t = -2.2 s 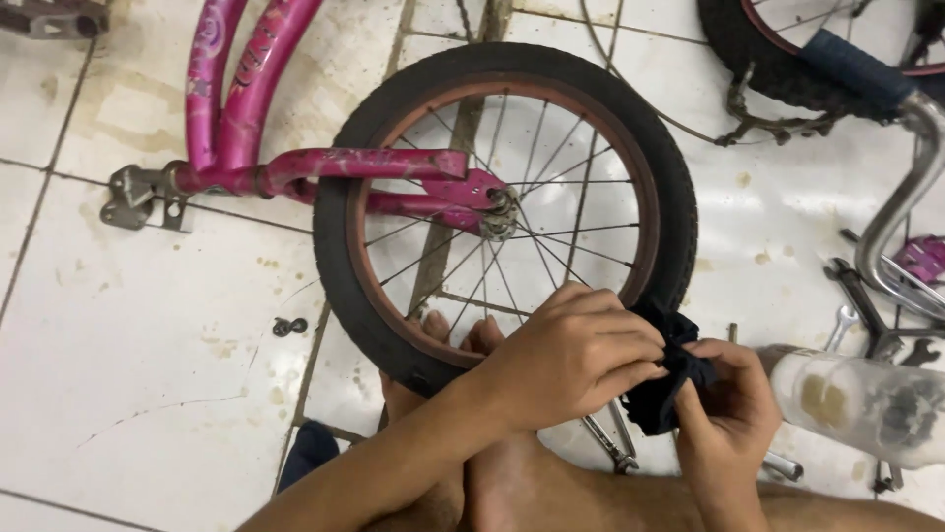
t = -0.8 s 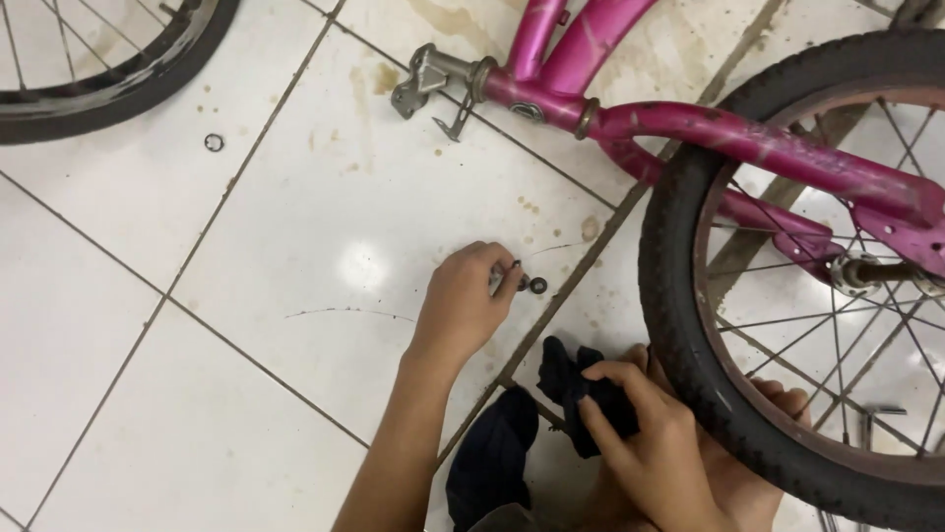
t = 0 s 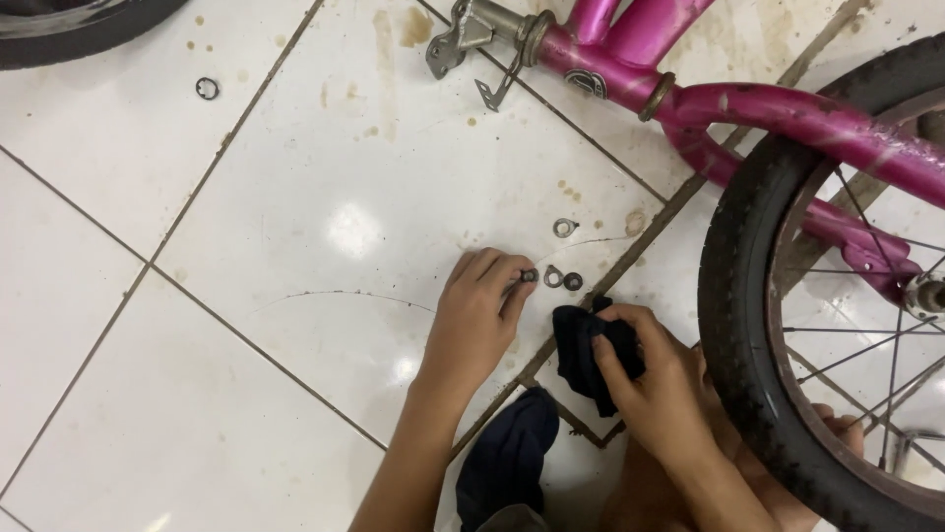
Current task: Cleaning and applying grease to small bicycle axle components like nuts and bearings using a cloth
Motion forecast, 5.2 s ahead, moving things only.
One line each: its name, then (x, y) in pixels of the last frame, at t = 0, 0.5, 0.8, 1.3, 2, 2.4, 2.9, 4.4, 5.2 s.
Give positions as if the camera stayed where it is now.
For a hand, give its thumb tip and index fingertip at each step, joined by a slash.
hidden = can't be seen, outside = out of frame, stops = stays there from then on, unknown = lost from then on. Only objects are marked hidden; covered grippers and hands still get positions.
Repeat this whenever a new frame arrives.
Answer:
black cleaning cloth: (594, 352) (586, 353) (588, 350) (579, 356) (589, 340) (600, 345) (594, 331) (570, 344) (590, 334)
dark axle nut: (529, 275) (527, 282) (521, 282) hidden hidden hidden (573, 308) hidden hidden
left hand: (533, 286)/(532, 272) (551, 294)/(542, 279) (536, 295)/(531, 280) (598, 383)/(587, 343) (586, 361)/(576, 318) (600, 350)/(574, 293) (597, 334)/(589, 305) (554, 274)/(551, 275) (589, 298)/(589, 298)
right hand: (603, 348)/(607, 317) (600, 349)/(601, 320) (602, 344)/(603, 315) (598, 347)/(575, 319) (597, 336)/(593, 306) (620, 315)/(597, 303) (615, 331)/(591, 291) (591, 320)/(571, 317) (594, 316)/(578, 287)

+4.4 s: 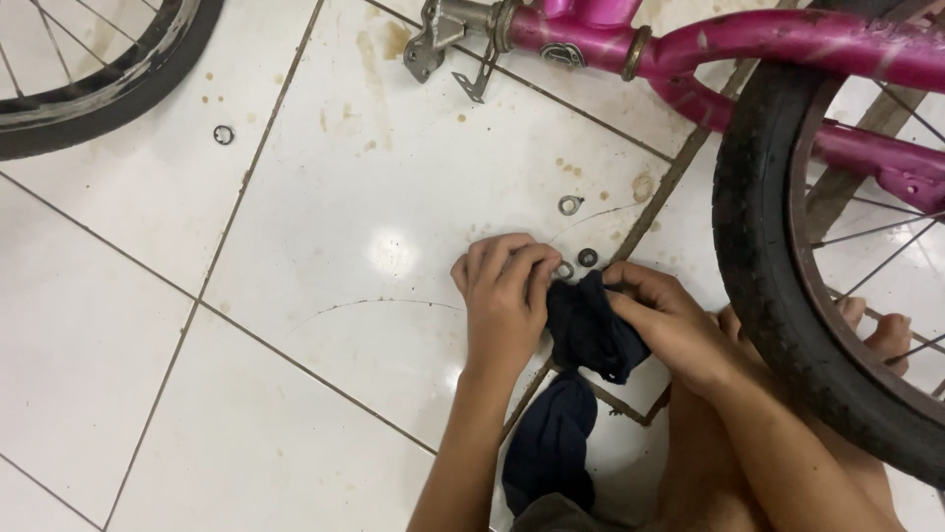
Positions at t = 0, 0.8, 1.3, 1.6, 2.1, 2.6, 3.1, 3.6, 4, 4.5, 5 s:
black cleaning cloth: (594, 325) (608, 311) (600, 315) (604, 331) (598, 324) (603, 321) (596, 326) (594, 324) (584, 330) (587, 340) (593, 293)
dark axle nut: (588, 257) (588, 257) (588, 257) (588, 257) (588, 257) (588, 257) (588, 257) (588, 257) (588, 257) (583, 269) (544, 303)
left hand: (561, 255)/(558, 257) (596, 274)/(596, 274) (586, 286)/(588, 278) (587, 289)/(588, 286) (582, 292)/(584, 288) (591, 300)/(587, 287) (578, 294)/(571, 296) (569, 293)/(564, 296) (544, 255)/(545, 259) (590, 280)/(598, 266) (555, 322)/(547, 308)
right hand: (612, 297)/(591, 297) (612, 292)/(593, 265) (609, 286)/(589, 265) (608, 287)/(585, 285) (608, 287)/(584, 274) (608, 276)/(585, 279) (605, 292)/(582, 279) (602, 292)/(581, 277) (610, 302)/(584, 300) (602, 314)/(577, 305) (634, 269)/(591, 260)

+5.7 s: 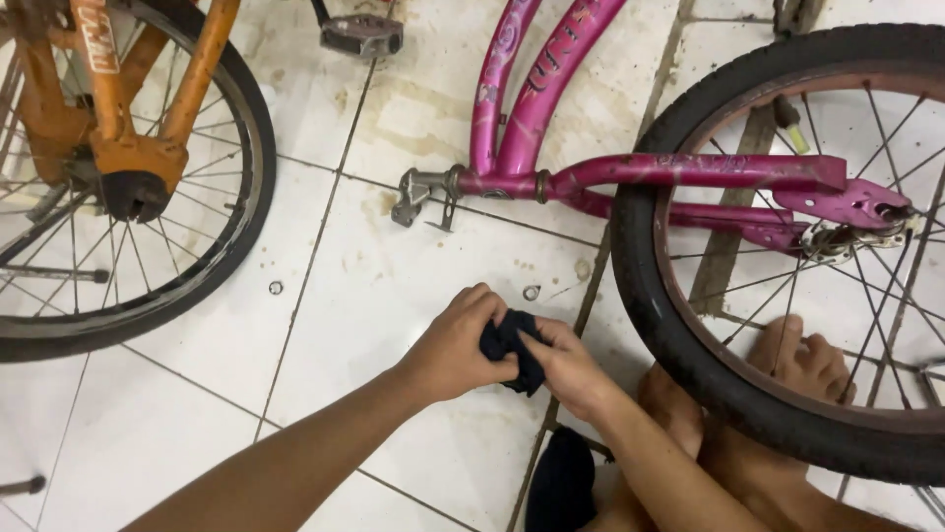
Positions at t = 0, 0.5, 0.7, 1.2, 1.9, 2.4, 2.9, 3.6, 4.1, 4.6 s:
black cleaning cloth: (515, 350) (500, 373) (511, 361) (504, 354) (501, 381) (497, 394) (488, 403) (490, 400) (494, 399) (495, 380)
dark axle nut: (491, 355) (495, 361) hidden hidden hidden hidden (515, 334) (530, 340) (541, 345) (541, 345)
left hand: (510, 362)/(494, 334) (499, 377)/(485, 355) (505, 354)/(497, 342) (506, 346)/(497, 323) (496, 378)/(491, 361) (492, 382)/(482, 368) (510, 346)/(505, 333) (548, 327)/(526, 320) (527, 302)/(529, 293) (514, 302)/(524, 292)
right hand: (514, 335)/(502, 345) (507, 338)/(494, 362) (523, 325)/(503, 349) (516, 333)/(497, 327) (513, 360)/(489, 362) (507, 368)/(485, 379) (506, 374)/(487, 389) (495, 366)/(488, 383) (500, 370)/(486, 369) (516, 354)/(493, 357)

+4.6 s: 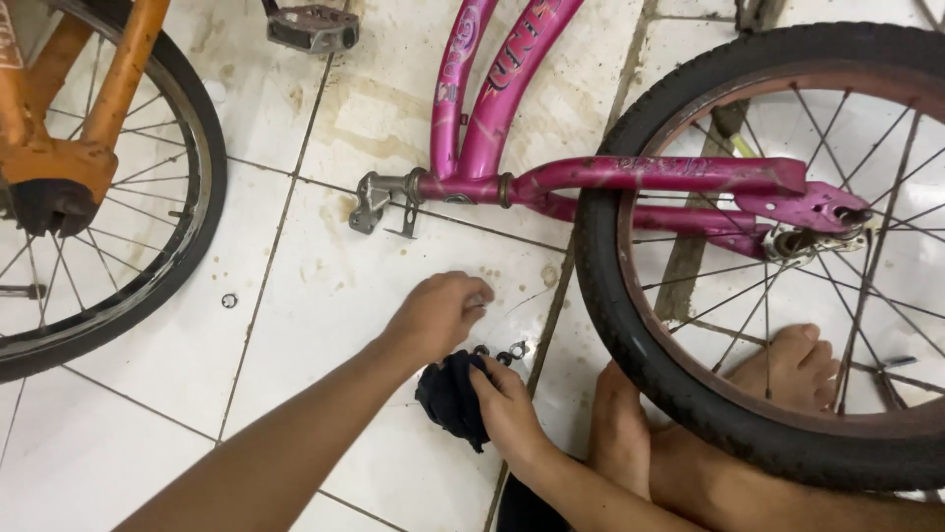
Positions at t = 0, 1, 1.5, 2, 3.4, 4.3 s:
black cleaning cloth: (453, 396) (486, 344) (481, 352) (487, 355) (494, 338) (492, 339)
silver tabbed washer: (475, 300) (485, 302) (474, 309) (477, 326) (476, 303) (478, 311)
left hand: (473, 314)/(483, 303) (490, 315)/(488, 310) (474, 323)/(475, 321) (474, 336)/(475, 332) (475, 313)/(474, 318) (476, 319)/(475, 324)
right hand: (475, 368)/(452, 372) (505, 325)/(480, 312) (495, 333)/(473, 326) (503, 322)/(472, 328) (501, 318)/(487, 307) (505, 312)/(492, 306)

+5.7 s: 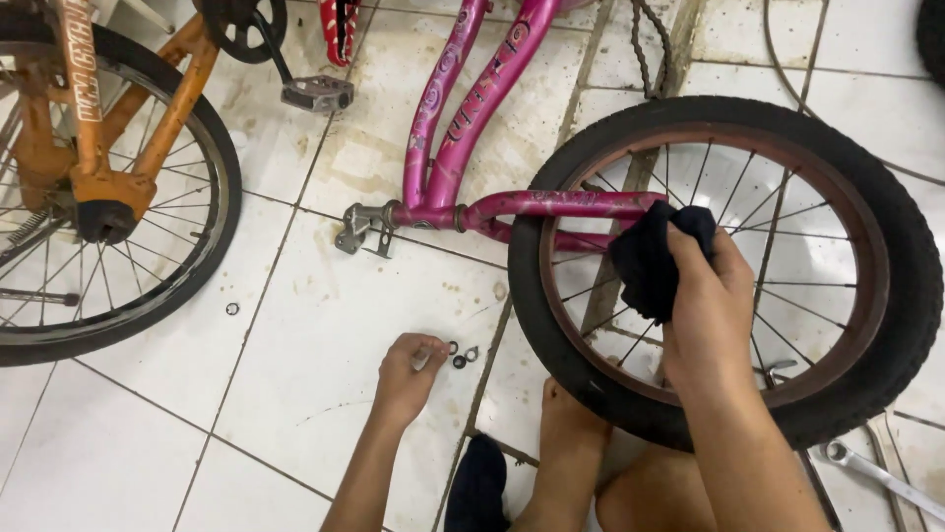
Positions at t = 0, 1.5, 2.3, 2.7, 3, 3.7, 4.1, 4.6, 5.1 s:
black cleaning cloth: (657, 259) (740, 279) (786, 263) (782, 257) (786, 261) (782, 239) (783, 232) (803, 224) outside
bicycle wheel with reddish rim: (716, 270) (677, 311) (683, 332) (684, 304) (685, 307) (680, 304) (695, 309) (703, 311) (700, 302)
pink bicycle frame with fork: (436, 195) (436, 195) (436, 195) (436, 195) (435, 204) (436, 192) (436, 201) (435, 204) (457, 191)
left hand: (446, 349)/(446, 349) (542, 263)/(540, 255) (555, 298)/(549, 290) (536, 260)/(550, 272) (552, 263)/(553, 269) (534, 257)/(552, 281) (532, 259)/(556, 283) (523, 240)/(527, 260) (556, 242)/(532, 199)
right hand: (670, 224)/(668, 225) (780, 283)/(790, 272) (833, 252)/(840, 247) (780, 263)/(798, 236) (786, 253)/(798, 245) (778, 231)/(790, 221) (781, 229)/(788, 220) (806, 231)/(819, 209) outside

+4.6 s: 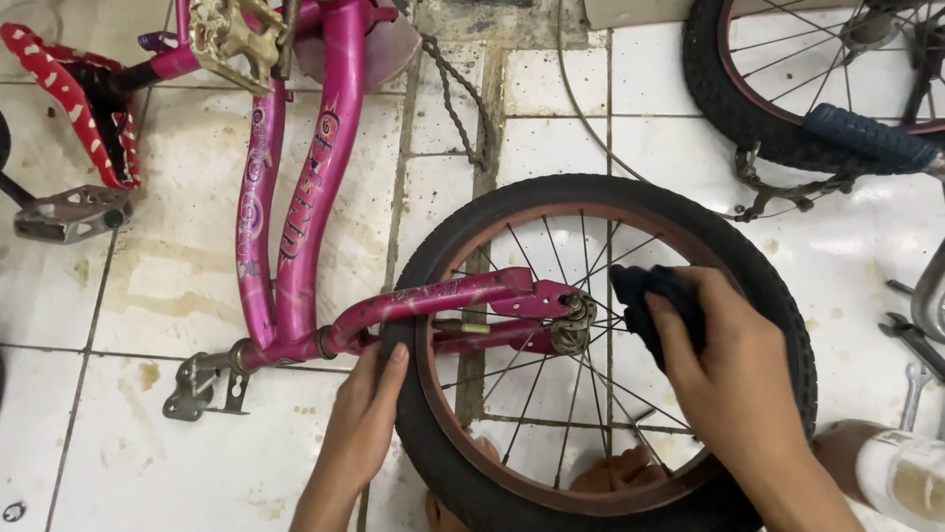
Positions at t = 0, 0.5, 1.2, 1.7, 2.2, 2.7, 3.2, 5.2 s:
black cleaning cloth: (657, 306) (861, 457) (648, 441) (648, 441) (648, 441) (648, 441) (648, 441) (780, 525)
bicycle wheel with reddish rim: (588, 343) (602, 340) (604, 338) (644, 341) (655, 335) (639, 367) (668, 354) (631, 367)
pink bicycle frame with fork: (286, 318) (306, 309) (304, 305) (299, 313) (287, 297) (289, 298) (298, 293) (298, 293)
left hand: (397, 351)/(408, 361) (433, 352)/(395, 314) (532, 328)/(488, 276) (523, 314)/(475, 302) (513, 294)/(459, 282) (523, 289)/(467, 277) (546, 360)/(526, 314) (561, 392)/(543, 321)
right hand: (661, 310)/(666, 286) (927, 505)/(939, 490) (779, 346)/(747, 285) outside (465, 446)/(455, 439) (474, 465)/(446, 439) (864, 493)/(778, 437) outside

